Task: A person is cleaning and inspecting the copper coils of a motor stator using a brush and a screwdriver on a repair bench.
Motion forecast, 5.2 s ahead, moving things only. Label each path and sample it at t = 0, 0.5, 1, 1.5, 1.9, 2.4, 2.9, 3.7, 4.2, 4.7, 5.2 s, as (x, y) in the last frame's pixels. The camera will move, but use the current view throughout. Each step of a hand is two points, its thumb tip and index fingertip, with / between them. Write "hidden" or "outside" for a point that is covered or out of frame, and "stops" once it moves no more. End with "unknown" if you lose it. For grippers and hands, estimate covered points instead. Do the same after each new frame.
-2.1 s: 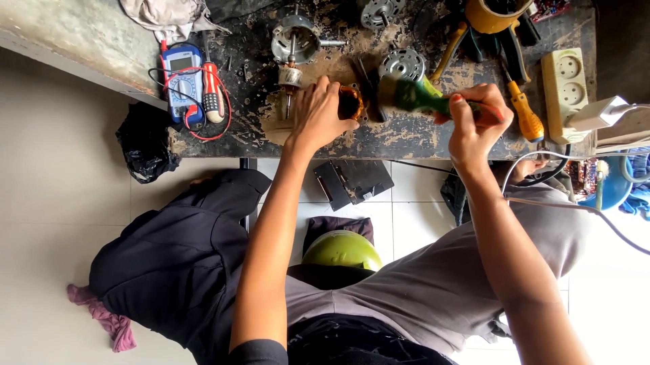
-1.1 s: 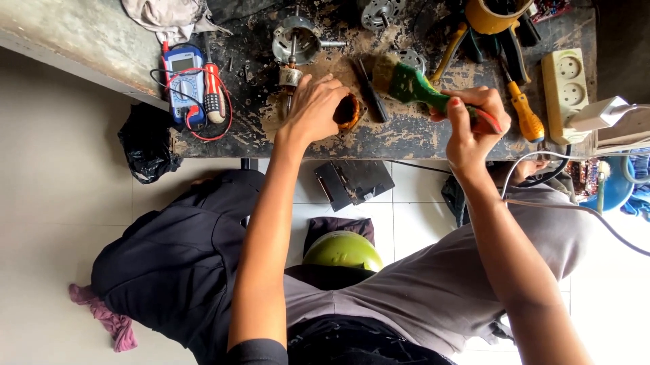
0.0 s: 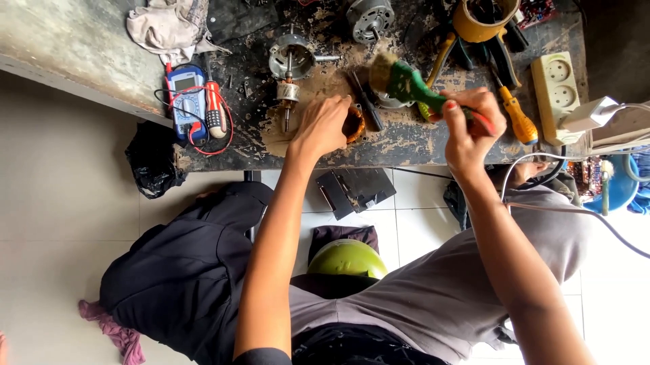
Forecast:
green brush with red-tipped handle: (421, 93) (405, 112) (393, 116) (377, 119) (382, 131) (398, 116) (387, 135) (388, 114) (413, 94) (408, 122) (399, 111)
left hand: (340, 143)/(345, 104) (341, 147)/(340, 100) (344, 146)/(325, 74) (359, 145)/(315, 73) (348, 141)/(318, 74) (336, 151)/(323, 78) (335, 148)/(327, 77) (338, 148)/(323, 81) (340, 149)/(323, 81) (332, 147)/(324, 78) (335, 146)/(330, 80)
right hand: (448, 102)/(446, 103) (439, 107)/(437, 107) (417, 116)/(412, 117) (405, 136)/(403, 140) (417, 130)/(415, 135) (430, 121)/(425, 119) (425, 127)/(421, 127) (419, 116)/(420, 122) (449, 99)/(449, 101) (442, 114)/(443, 118) (423, 112)/(422, 113)

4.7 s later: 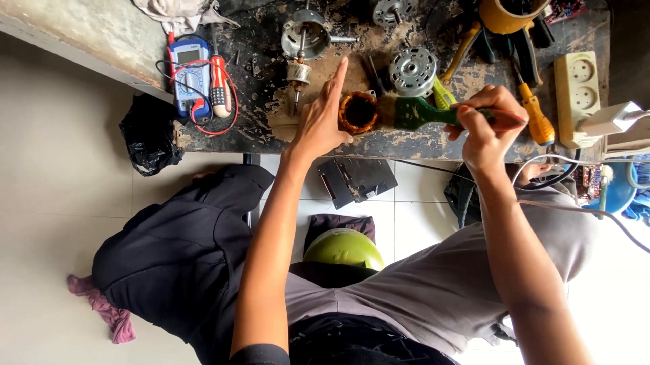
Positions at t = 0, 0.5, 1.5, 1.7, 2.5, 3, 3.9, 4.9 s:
green brush with red-tipped handle: (427, 115) (420, 102) (431, 116) (406, 138) (444, 106) (428, 100) (426, 92) (417, 109)
motor stator with copper coils: (359, 113) (360, 112) (358, 111) (359, 110) (359, 111) (351, 109) (343, 112) (342, 112)
left hand: (341, 135)/(340, 61) (344, 134)/(346, 64) (343, 136)/(347, 69) (336, 141)/(347, 69) (339, 142)/(344, 77) (330, 126)/(348, 66) (329, 129)/(346, 88) (343, 134)/(329, 97)
right hand: (464, 109)/(465, 113) (445, 104)/(444, 106) (476, 108)/(476, 112) (453, 120)/(448, 118) (484, 102)/(482, 100) (457, 108)/(457, 110) (455, 100)/(453, 100) (448, 102)/(448, 103)

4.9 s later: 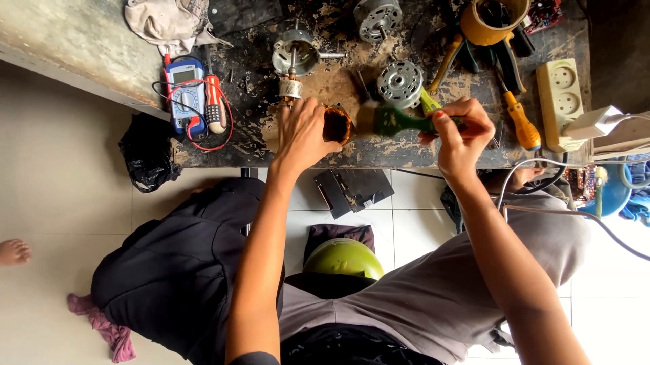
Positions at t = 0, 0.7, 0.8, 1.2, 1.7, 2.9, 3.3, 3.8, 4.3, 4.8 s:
green brush with red-tipped handle: (405, 122) (395, 117) (409, 121) (405, 124) (420, 117) (400, 130) (396, 140) (412, 124) (425, 109) (415, 107)
motor stator with copper coils: (334, 126) (339, 130) (340, 131) (339, 128) (340, 129) (339, 130) (340, 129) (341, 131) (344, 121) (338, 104)
left hand: (336, 147)/(321, 111) (336, 153)/(327, 113) (337, 154)/(327, 114) (338, 154)/(328, 114) (326, 154)/(326, 116) (335, 153)/(332, 114) (337, 155)/(331, 112) (340, 156)/(334, 114) (361, 142)/(331, 116) (343, 106)/(331, 114)
right hand: (434, 114)/(434, 115) (421, 120)/(422, 122) (450, 113)/(450, 113) (441, 123)/(443, 123) (463, 117)/(463, 116) (443, 123)/(444, 123) (431, 129)/(433, 128) (458, 117)/(458, 119) (464, 108)/(468, 110) (440, 123)/(440, 118)

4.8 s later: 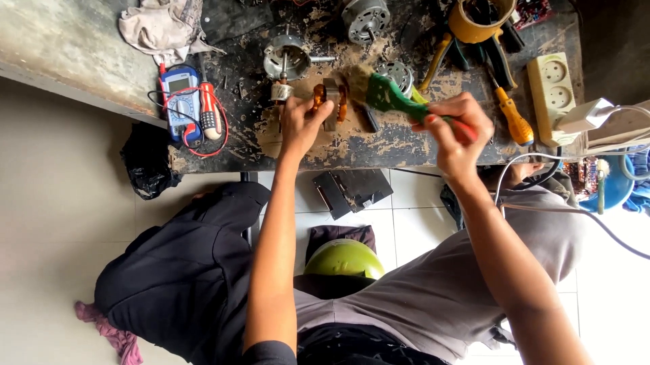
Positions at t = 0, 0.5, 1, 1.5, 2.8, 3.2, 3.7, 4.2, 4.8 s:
green brush with red-tipped handle: (401, 102) (368, 116) (358, 144) (351, 136) (377, 97) (352, 103) (372, 86) (373, 100) (375, 107)
motor stator with copper coils: (330, 103) (320, 81) (325, 86) (326, 85) (328, 90) stops
left hand: (335, 105)/(323, 114) (325, 96)/(309, 85) (325, 91)/(310, 81) (323, 92)/(312, 87) (327, 97)/(316, 90) stops
right hand: (426, 117)/(426, 113) (390, 131)/(391, 130) (372, 159)/(372, 157) (369, 161)/(367, 161) (404, 128)/(401, 130) (377, 138)/(375, 140) (394, 113)/(394, 114) (394, 123)/(394, 126) (399, 124)/(400, 127)

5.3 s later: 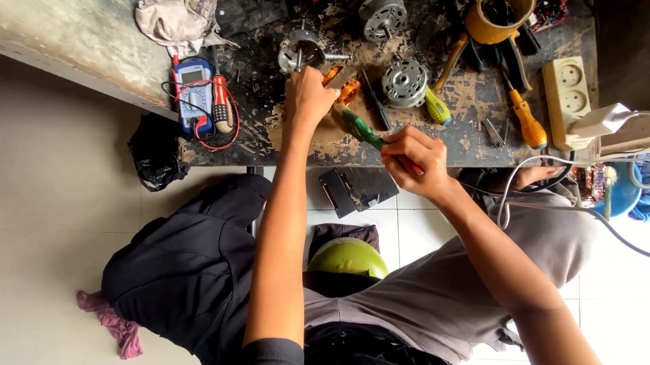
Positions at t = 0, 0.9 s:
green brush with red-tipped handle: (368, 134) (409, 94)
left hand: (328, 92)/(324, 96) (346, 95)/(331, 87)
right hand: (385, 155)/(385, 154) (438, 118)/(434, 122)

